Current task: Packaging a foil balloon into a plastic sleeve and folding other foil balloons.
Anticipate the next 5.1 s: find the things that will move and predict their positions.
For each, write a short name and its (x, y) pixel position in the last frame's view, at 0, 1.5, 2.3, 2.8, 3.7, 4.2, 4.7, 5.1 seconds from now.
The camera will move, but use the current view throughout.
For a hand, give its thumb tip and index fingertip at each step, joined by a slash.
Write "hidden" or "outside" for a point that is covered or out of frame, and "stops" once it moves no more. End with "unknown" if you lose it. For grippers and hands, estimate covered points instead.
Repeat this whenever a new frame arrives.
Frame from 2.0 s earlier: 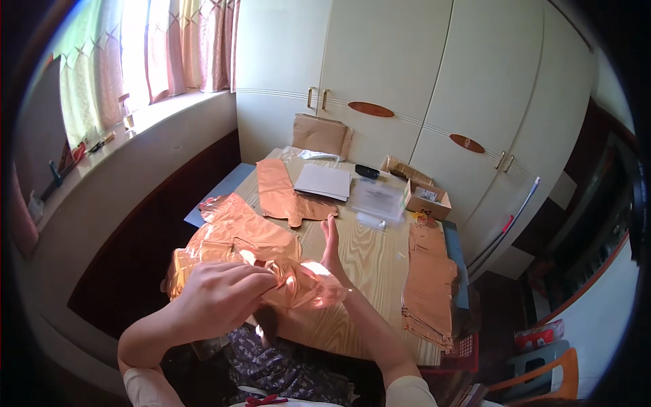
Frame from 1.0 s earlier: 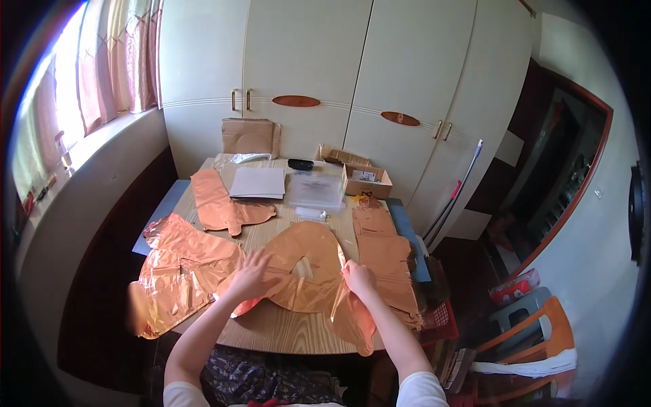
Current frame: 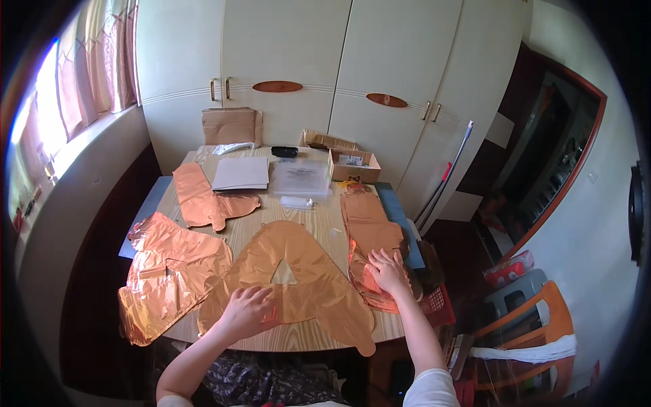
copper letter A foil balloon: (285, 285) (282, 272) stops
copper foil balloon with red valve tab: (374, 244) (374, 246) (387, 246) (436, 194) (422, 219) (441, 223) (394, 268) (338, 282)
left hand: (276, 322)/(274, 302) (362, 264)/(350, 263) (358, 258)/(351, 257) (353, 261)/(352, 256) (363, 240)/(365, 235) (366, 206)/(361, 203) (348, 240)/(353, 268) (314, 258)/(316, 240)
right hand: (367, 266)/(370, 255) (362, 253)/(368, 255) (415, 218)/(412, 222) (476, 173)/(475, 173) (431, 206)/(432, 197) (458, 242)/(463, 234) (375, 313)/(366, 298) (311, 337)/(301, 329)

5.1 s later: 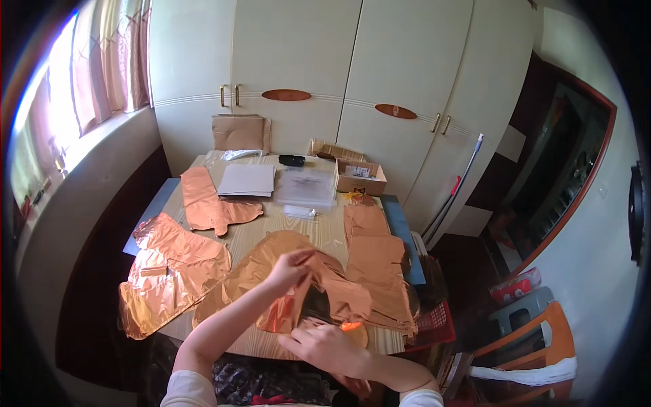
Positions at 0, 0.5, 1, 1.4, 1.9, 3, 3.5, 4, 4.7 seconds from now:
copper foil balloon with red valve tab: (331, 295) (294, 300) (283, 297) (285, 298) (284, 289) stops
left hand: (311, 268)/(314, 250) (267, 257)/(272, 249) (261, 262)/(259, 246) (275, 301)/(272, 270) (275, 293)/(271, 265) (274, 290)/(270, 265) (272, 290)/(270, 264) (271, 290)/(269, 264) (217, 235)/(213, 223)
right hand: (299, 348)/(288, 339) (312, 310)/(313, 293) (321, 310)/(323, 295) (319, 309)/(322, 293) (318, 328)/(324, 296) (324, 366)/(318, 333) (325, 362)/(321, 327) (327, 360)/(325, 323) (250, 261)/(248, 244)

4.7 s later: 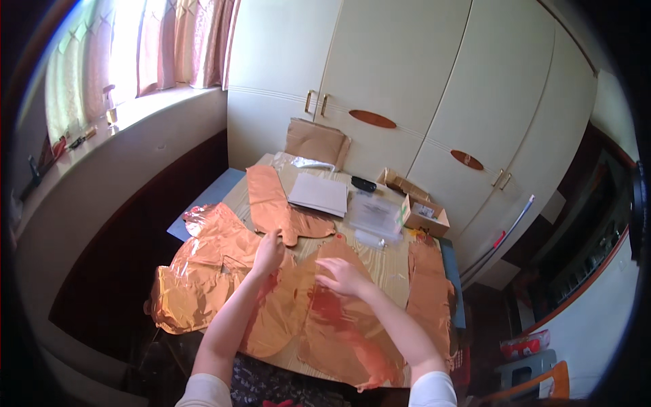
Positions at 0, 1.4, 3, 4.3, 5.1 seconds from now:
copper foil balloon with rounded tab: (278, 213) (269, 206) (282, 176) (430, 291) (358, 322)
left hand: (282, 243)/(280, 230) (252, 235)/(254, 225) (275, 252)/(273, 239) (308, 252)/(308, 241) (321, 320)/(322, 295)
right hand: (318, 279)/(318, 261) (268, 228)/(270, 224) (300, 165)/(301, 163) (456, 292)/(459, 286) (315, 371)/(313, 354)

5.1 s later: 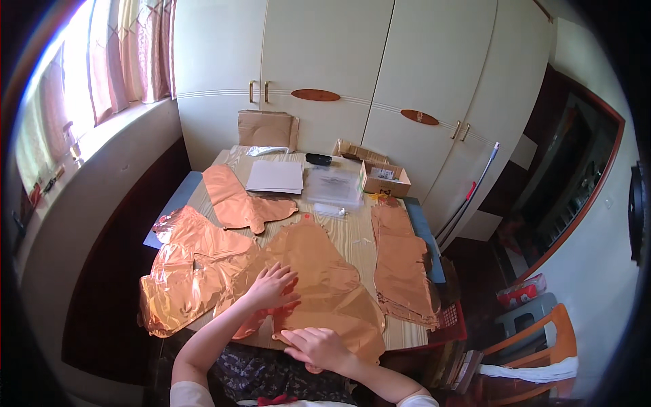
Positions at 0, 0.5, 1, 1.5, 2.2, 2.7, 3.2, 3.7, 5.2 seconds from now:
left hand: (297, 296)/(294, 271) (300, 300)/(296, 273) (300, 299)/(294, 272) (303, 299)/(297, 272) (301, 298)/(297, 271) (301, 299)/(296, 270) (304, 300)/(301, 273) (312, 299)/(305, 273) unknown
right hand: (295, 345)/(290, 329) (347, 301)/(352, 282) (346, 298)/(341, 284) (345, 298)/(338, 285) (344, 299)/(338, 286) (340, 297)/(332, 284) (339, 296)/(337, 279) (339, 296)/(338, 279) (339, 264)/(343, 270)

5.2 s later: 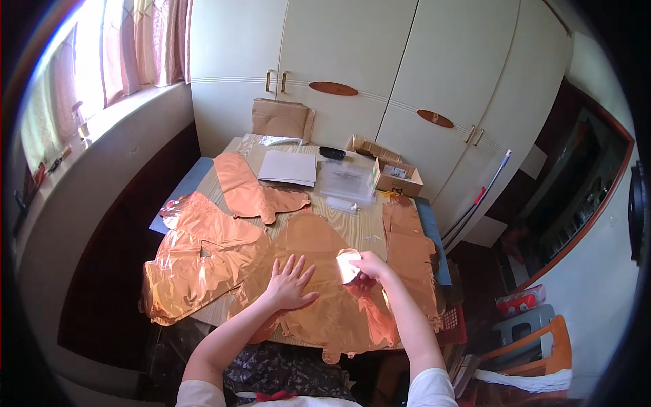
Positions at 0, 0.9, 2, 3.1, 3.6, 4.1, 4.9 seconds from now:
right hand: (346, 259)/(350, 266) (338, 273)/(335, 258) (331, 277)/(327, 253) (336, 283)/(329, 246) (333, 286)/(330, 250) (325, 342)/(322, 315) (364, 344)/(355, 348)

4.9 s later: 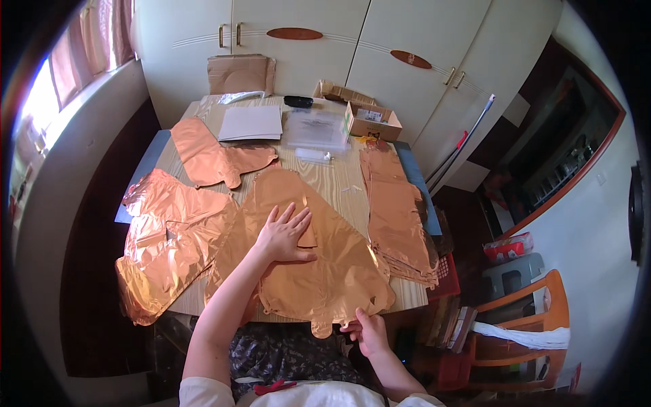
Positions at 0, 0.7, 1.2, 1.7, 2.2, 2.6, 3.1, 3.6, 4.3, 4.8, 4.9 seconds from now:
copper foil balloon with rounded tab: (310, 259) (295, 254) (294, 255) (295, 257) (304, 257) (305, 256) (305, 256) (308, 254) (306, 256) (297, 257) (298, 257)
right hand: (355, 310)/(347, 315) (311, 318)/(312, 312) (314, 318)/(312, 312) (313, 330)/(328, 280) (362, 296)/(381, 272) (321, 305)/(318, 283) (287, 330)/(279, 303) (361, 286)/(378, 278) (338, 322)/(353, 311) (321, 316)/(322, 308) (319, 314)/(328, 299)

